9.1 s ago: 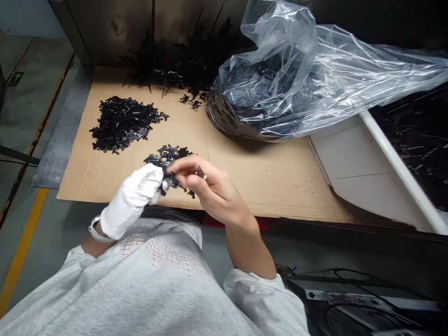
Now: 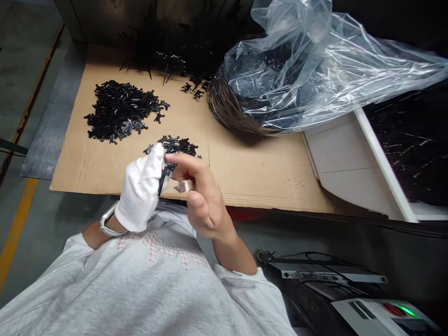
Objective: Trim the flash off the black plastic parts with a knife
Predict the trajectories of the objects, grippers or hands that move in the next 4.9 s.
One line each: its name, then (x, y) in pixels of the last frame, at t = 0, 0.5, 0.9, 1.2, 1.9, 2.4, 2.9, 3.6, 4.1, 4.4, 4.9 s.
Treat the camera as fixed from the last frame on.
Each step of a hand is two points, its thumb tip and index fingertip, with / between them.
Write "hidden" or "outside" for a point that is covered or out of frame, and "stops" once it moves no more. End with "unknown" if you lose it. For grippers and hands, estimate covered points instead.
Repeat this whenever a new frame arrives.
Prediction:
small metal knife blade: (183, 187) (171, 187) (173, 188) (174, 190) (169, 187) (205, 180) (198, 172) (213, 171) (182, 180) (182, 178) (211, 175)
small black plastic part: (162, 177) (160, 184) (162, 188) (162, 188) (159, 187) (159, 180) (161, 177) (173, 177) (169, 176) (166, 178) (172, 176)
left hand: (163, 164)/(175, 138) (162, 167)/(170, 145) (165, 169)/(181, 151) (163, 164)/(179, 154) (165, 170)/(179, 144) unknown
right hand: (181, 196)/(163, 162) (162, 194)/(153, 171) (165, 197)/(156, 175) (166, 201)/(158, 175) (161, 196)/(154, 175) (171, 173)/(166, 169) (164, 173)/(168, 172) (181, 174)/(177, 167) (171, 186)/(163, 157) (177, 183)/(171, 154) (170, 176)/(170, 177)

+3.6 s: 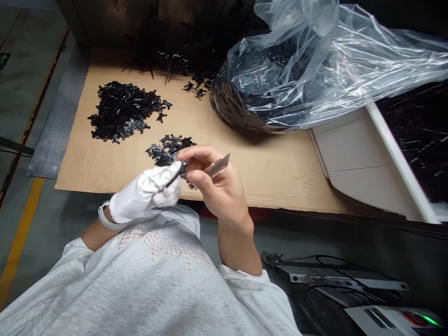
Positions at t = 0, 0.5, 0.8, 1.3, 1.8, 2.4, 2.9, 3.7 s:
small metal knife blade: (216, 168) (184, 178) (184, 175) (213, 172) (207, 169) (189, 177) (196, 144) (163, 120)
small black plastic part: (175, 175) (171, 174) (168, 176) (174, 174) (172, 177) (166, 180) hidden hidden
left hand: (176, 165)/(162, 192) (178, 176)/(173, 182) (172, 174)/(161, 188) (169, 164)/(160, 183) unknown
right hand: (183, 172)/(179, 165) (173, 183)/(164, 155) (179, 181)/(172, 152) (172, 173)/(172, 175) (176, 169)/(174, 167) (187, 183)/(174, 163) (181, 143)/(181, 143) (145, 127)/(152, 129)

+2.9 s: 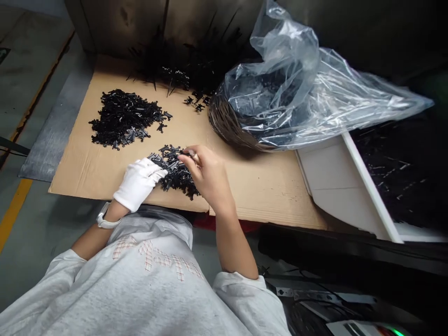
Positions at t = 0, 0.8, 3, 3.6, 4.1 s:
small metal knife blade: (194, 156) (164, 130) (166, 190) (169, 191) (178, 187)
small black plastic part: hidden (147, 134) (157, 191) (158, 193) (150, 184)
left hand: (165, 171)/(163, 177) (110, 148)/(117, 157) unknown
right hand: (180, 154)/(180, 153) (146, 136)/(152, 137) (159, 198)/(140, 174) (160, 202)/(142, 169) (178, 194)/(153, 164)

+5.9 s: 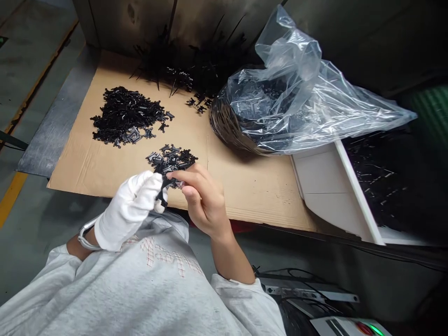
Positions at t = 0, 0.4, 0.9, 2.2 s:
small metal knife blade: (182, 185) (187, 160) (144, 138) (166, 194)
left hand: (161, 174)/(159, 201) (161, 177)/(157, 199) (162, 167)/(154, 170) (146, 162)/(142, 175)
right hand: (182, 186)/(165, 180) (185, 161)/(173, 159) (142, 143)/(137, 138) (154, 179)/(140, 174)

